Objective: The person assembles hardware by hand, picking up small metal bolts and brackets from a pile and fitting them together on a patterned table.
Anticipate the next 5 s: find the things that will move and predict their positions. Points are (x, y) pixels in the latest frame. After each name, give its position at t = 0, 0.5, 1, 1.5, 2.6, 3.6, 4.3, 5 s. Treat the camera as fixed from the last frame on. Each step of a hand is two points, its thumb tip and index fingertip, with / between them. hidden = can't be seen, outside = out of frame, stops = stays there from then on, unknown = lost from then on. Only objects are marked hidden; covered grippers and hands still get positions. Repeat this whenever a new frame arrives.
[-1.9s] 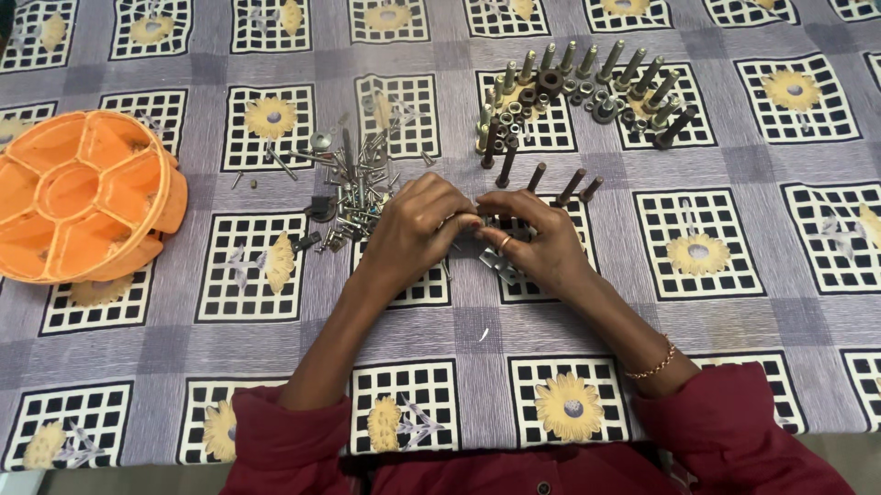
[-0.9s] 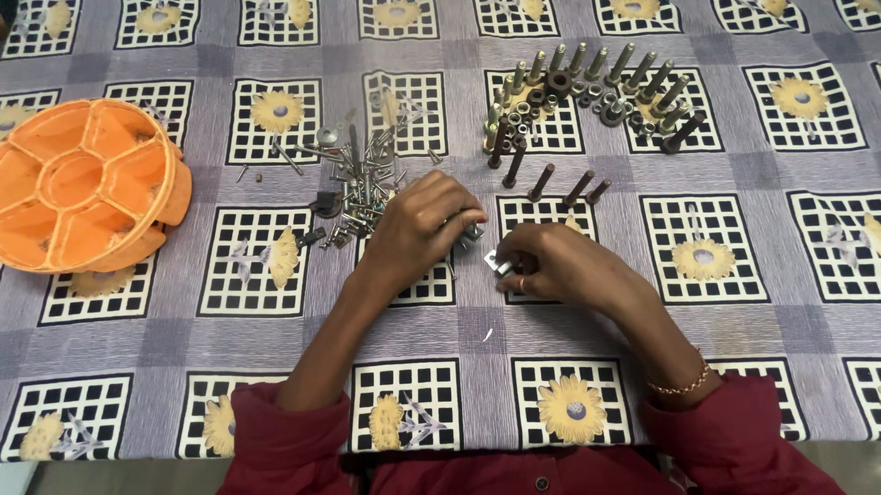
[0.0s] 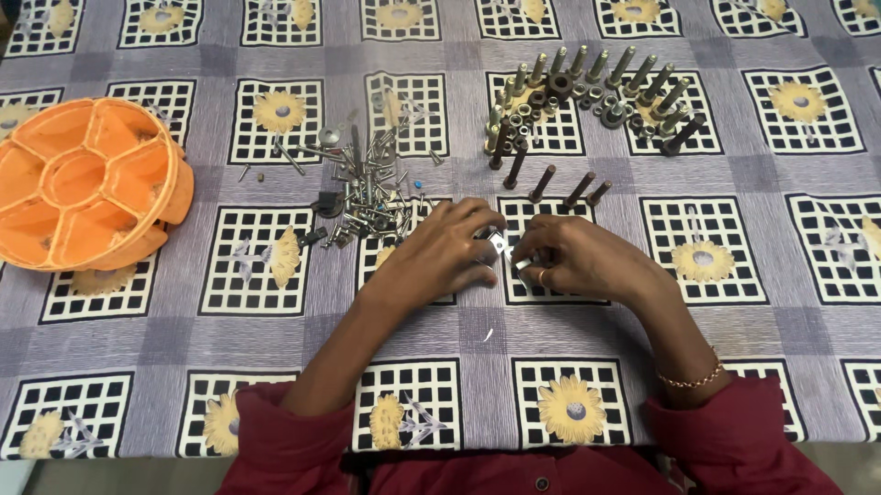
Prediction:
forked metal bracket: (520, 258) (525, 238) (512, 244) (512, 242) (522, 240) (526, 234) (512, 227) (506, 228)
bent silver bracket with holes: (496, 243) (500, 243) (499, 255) (497, 238) (511, 244) (521, 241) (505, 231) (496, 230)
thin steel pin: hidden hidden hidden hidden (514, 232) (522, 225) (514, 210) (508, 224)
left hand: (497, 286)/(485, 270) (497, 249)/(496, 241) (490, 239)/(498, 228) (486, 236)/(501, 198) (497, 268)/(516, 220) (509, 268)/(513, 247) (495, 248)/(502, 226) (493, 247)/(491, 228)
right hand: (526, 279)/(518, 264) (530, 253)/(526, 240) (525, 258)/(510, 238) (505, 261)/(498, 241) (529, 218)/(520, 215) (534, 210)/(525, 208) (508, 247)/(508, 174) (510, 249)/(511, 203)

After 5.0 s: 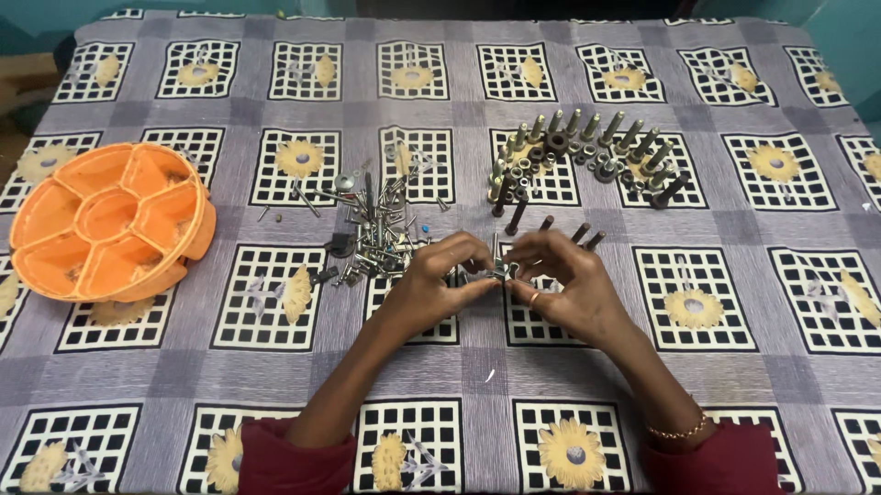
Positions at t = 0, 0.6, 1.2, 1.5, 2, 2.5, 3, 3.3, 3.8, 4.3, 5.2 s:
forked metal bracket: (507, 269) (508, 274) (502, 271) (494, 278) (487, 260) (479, 251) (472, 277) (465, 273) (494, 266) (491, 278) (476, 273)
bent silver bracket with holes: (497, 271) (498, 274) (496, 269) (490, 278) (480, 261) (478, 254) (467, 282) (461, 275) (480, 280) (482, 282) (463, 271)
thin steel pin: (508, 266) (504, 277) (498, 262) (491, 266) (474, 250) (473, 258) (472, 266) (471, 271) (487, 256) (494, 265) (499, 274)
left hand: (494, 287)/(492, 269) (497, 291)/(494, 274) (500, 290)/(497, 255) (492, 272)/(495, 265) (476, 254)/(480, 246) (474, 261)/(476, 252) (472, 261)/(479, 253) (470, 253)/(475, 240) (480, 253)/(488, 246) (482, 263)/(491, 254) (488, 295)/(495, 262)
right hand: (510, 289)/(511, 247) (519, 284)/(511, 269) (512, 289)/(510, 271) (511, 291)/(508, 278) (514, 296)/(502, 259) (511, 294)/(491, 236) (513, 284)/(500, 240) (510, 283)/(499, 241) (497, 284)/(490, 258) (511, 275)/(504, 257) (514, 280)/(508, 266)

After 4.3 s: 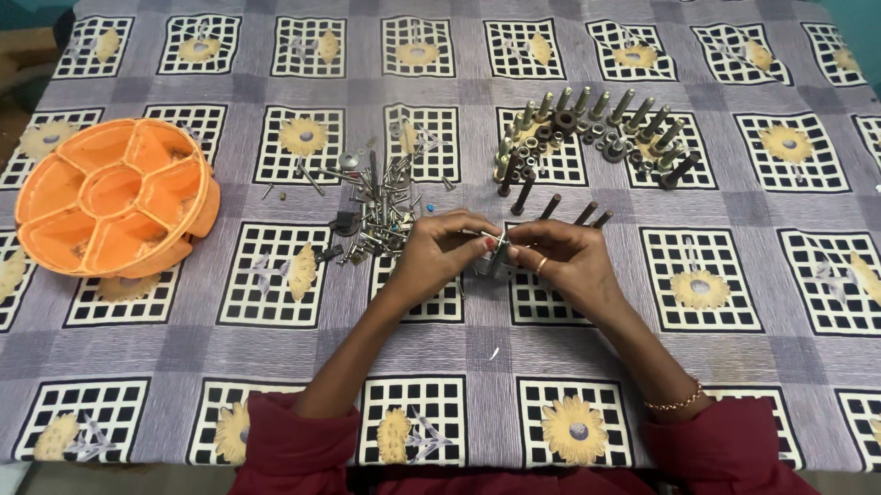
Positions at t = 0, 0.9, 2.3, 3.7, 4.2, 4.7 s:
bent silver bracket with holes: (487, 261) (468, 250) (479, 234) (477, 262) (486, 252) (485, 245)
thin steel pin: (500, 243) (505, 253) (495, 294) stops
left hand: (488, 241)/(497, 233) (493, 274)/(501, 241) (489, 247)/(494, 220) (473, 284)/(499, 246) (479, 279)/(491, 235) (492, 285)/(479, 237)
right hand: (517, 254)/(510, 236) (519, 260)/(514, 246) (514, 257)/(507, 243) (507, 283)/(496, 246) (499, 282)/(500, 219) (504, 275)/(505, 237)

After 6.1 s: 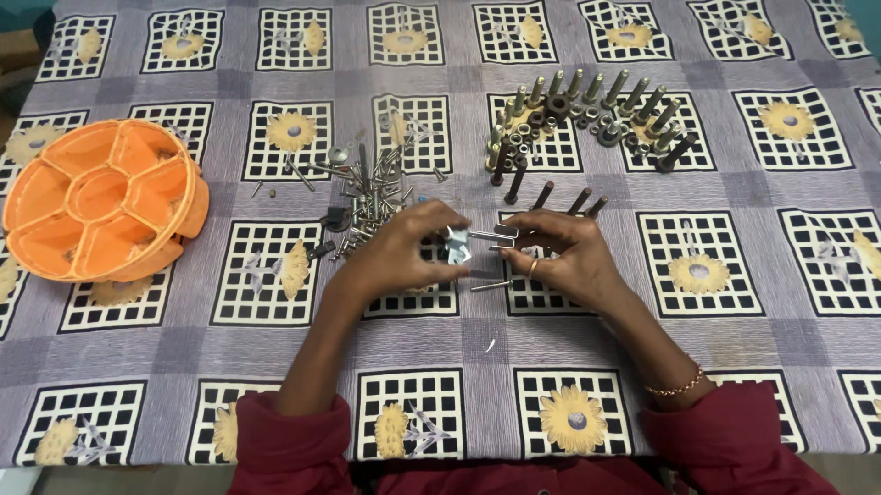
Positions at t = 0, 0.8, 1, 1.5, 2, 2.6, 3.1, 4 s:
forked metal bracket: (497, 237) (498, 234) (498, 234) (498, 230) (501, 229) (518, 221) (519, 218) (528, 211)
left hand: (469, 275)/(469, 227) (466, 236)/(476, 225) (469, 237)/(474, 226) (468, 233)/(473, 228) (472, 234)/(477, 226) (474, 272)/(495, 255) (491, 249)/(492, 209) (478, 271)/(502, 246)
right hand: (511, 255)/(509, 226) (510, 252)/(507, 220) (509, 252)/(504, 220) (510, 251)/(505, 215) (511, 250)/(509, 217) (528, 241)/(526, 208) (532, 238)/(530, 208) (540, 228)/(537, 201)

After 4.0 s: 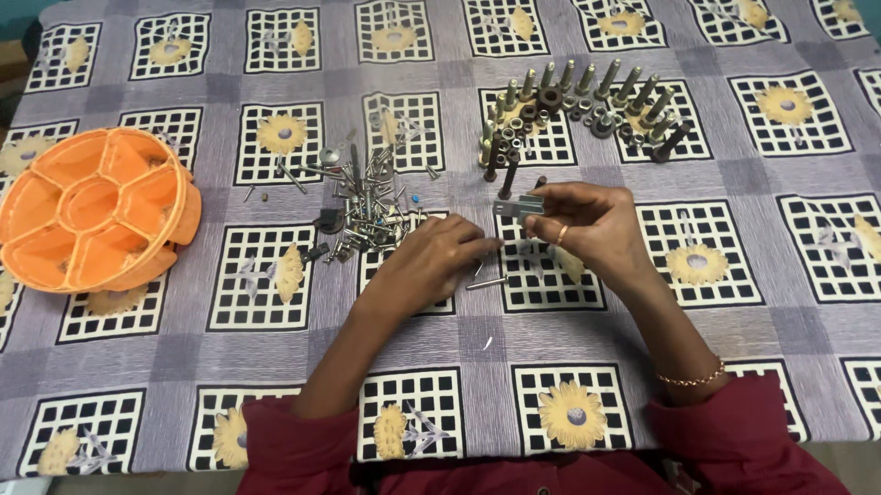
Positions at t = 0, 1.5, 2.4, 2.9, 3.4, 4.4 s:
forked metal bracket: (519, 208) (505, 221) (502, 223) (504, 218) (500, 226) (504, 246)
bent silver bracket with holes: hidden (487, 219) (485, 222) (476, 215) (460, 227) (473, 246)
left hand: (471, 269)/(495, 243) (477, 234)/(476, 215) (476, 234)/(476, 207) (465, 228)/(469, 203) (475, 238)/(480, 210) (471, 259)/(486, 212)
right hand: (531, 224)/(528, 197) (509, 243)/(509, 211) (507, 247)/(507, 215) (515, 244)/(509, 206) (509, 247)/(506, 215) (510, 264)/(504, 230)

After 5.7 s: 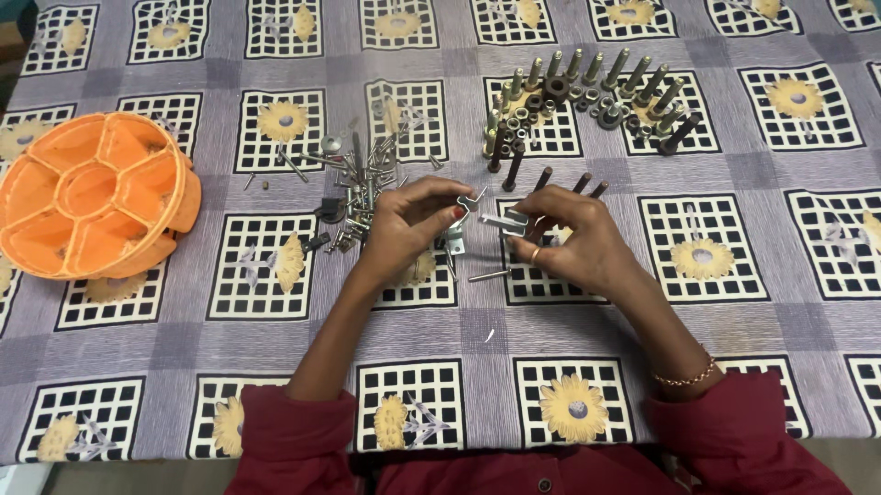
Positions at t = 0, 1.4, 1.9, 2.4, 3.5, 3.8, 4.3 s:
bent silver bracket with holes: (467, 208) (486, 217) (491, 205) (495, 237) (469, 207) (473, 200) (480, 214)
left hand: (462, 215)/(471, 195) (479, 227)/(482, 215) (491, 226)/(490, 214) (480, 234)/(486, 226) (466, 216)/(461, 208) (469, 214)/(463, 187) (479, 223)/(489, 198)
right hand: (514, 242)/(512, 212) (504, 236)/(507, 207) (504, 236)/(500, 205) (523, 235)/(502, 226) (511, 239)/(512, 219) (499, 248)/(496, 220) (498, 245)/(493, 218)

